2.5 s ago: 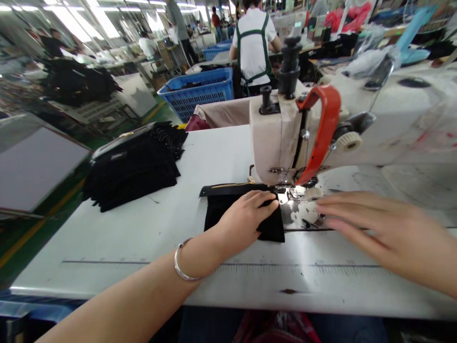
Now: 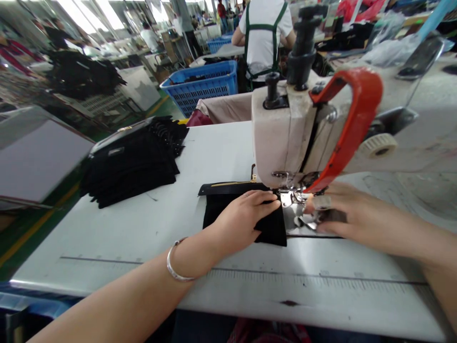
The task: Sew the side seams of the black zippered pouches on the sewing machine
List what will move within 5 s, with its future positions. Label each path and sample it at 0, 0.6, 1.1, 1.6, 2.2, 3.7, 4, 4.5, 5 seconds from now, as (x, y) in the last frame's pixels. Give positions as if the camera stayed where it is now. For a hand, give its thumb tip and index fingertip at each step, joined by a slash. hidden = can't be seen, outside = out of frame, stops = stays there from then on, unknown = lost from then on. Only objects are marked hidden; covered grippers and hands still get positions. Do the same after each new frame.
black zippered pouch: (242, 212) (241, 211) (241, 209) (243, 207) (243, 208) (238, 188) (240, 181) (239, 180) (254, 251)
metal swing-away seam guide: (308, 219) (300, 198) stops
left hand: (259, 222)/(282, 204) (269, 226)/(286, 216) (278, 230)/(284, 220) (279, 234)/(285, 232) (278, 235)/(288, 235) (273, 212)/(280, 214) (274, 196)/(278, 200) (272, 193)/(276, 197) (279, 212)/(278, 210)
right hand: (314, 219)/(304, 207) (287, 255)/(277, 247) (292, 247)/(282, 240) (295, 248)/(287, 243) (305, 243)/(301, 246) (294, 227)/(284, 217) (292, 220)/(282, 207) (291, 221)/(282, 208) (296, 226)/(281, 217)

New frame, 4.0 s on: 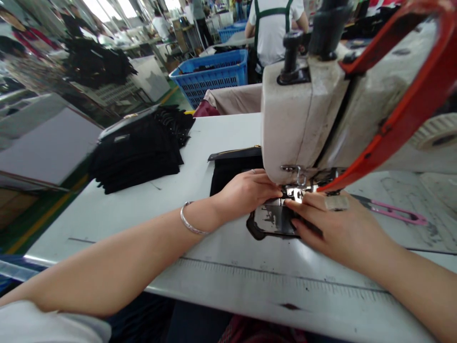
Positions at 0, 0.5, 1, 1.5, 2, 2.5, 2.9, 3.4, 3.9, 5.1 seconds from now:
black zippered pouch: (244, 174) (244, 174) (256, 248) (271, 258) (262, 241) (254, 237) (257, 241) (257, 246) (256, 247) (259, 240)
left hand: (279, 192)/(283, 198) (278, 190)/(282, 194) (284, 210)/(283, 208) (280, 216)/(291, 208) (229, 288)/(256, 244) (219, 277)/(239, 242) (214, 285)/(241, 249) (249, 277)/(289, 249) (232, 288)/(284, 248) (282, 311)/(302, 307)
right hand: (297, 219)/(288, 205) (296, 221)/(288, 206) (302, 226)/(286, 216) (308, 232)/(290, 222) (303, 261)/(286, 240) (283, 244)/(282, 245) (276, 282)/(282, 268) outside/(281, 333) (305, 252)/(285, 236) (312, 334)/(299, 323)

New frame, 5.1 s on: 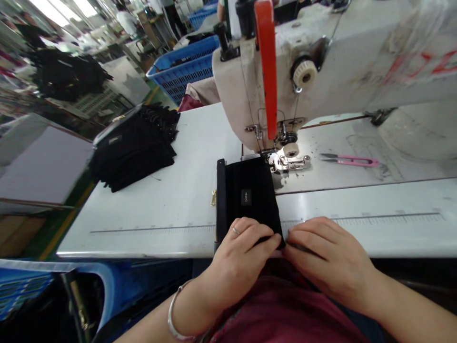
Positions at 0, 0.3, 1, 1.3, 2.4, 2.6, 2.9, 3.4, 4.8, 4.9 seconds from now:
black zippered pouch: (248, 202) (248, 204) (246, 203) (246, 196) (238, 154) (236, 147) (236, 143) (237, 142) (241, 201) (241, 198)
left hand: (269, 246)/(283, 240) (274, 250)/(282, 246) (277, 229)/(281, 204) (272, 215)/(277, 191) (260, 181)/(268, 182) (260, 173)/(266, 173) (258, 168)/(265, 170) (259, 162)/(264, 167) (251, 181)/(269, 176) (251, 177)/(268, 172)
right hand: (293, 257)/(283, 252) (295, 258)/(285, 253) (294, 257)/(280, 253) (290, 247)/(276, 242) (278, 188)/(270, 180) (276, 182)/(270, 174) (275, 184)/(269, 176) (275, 183)/(269, 178) (290, 188)/(271, 185) (291, 187)/(270, 182)

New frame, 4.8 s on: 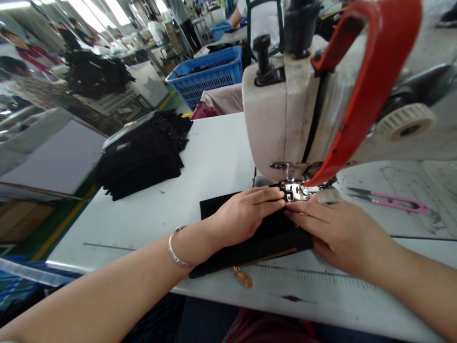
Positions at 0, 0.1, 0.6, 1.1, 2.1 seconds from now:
black zippered pouch: (251, 232) (251, 228) (247, 219) (246, 214) (247, 207)
left hand: (264, 209)/(285, 204) (264, 204)/(285, 200) (296, 259)/(291, 219) (289, 248)/(294, 226) (288, 237)/(293, 226)

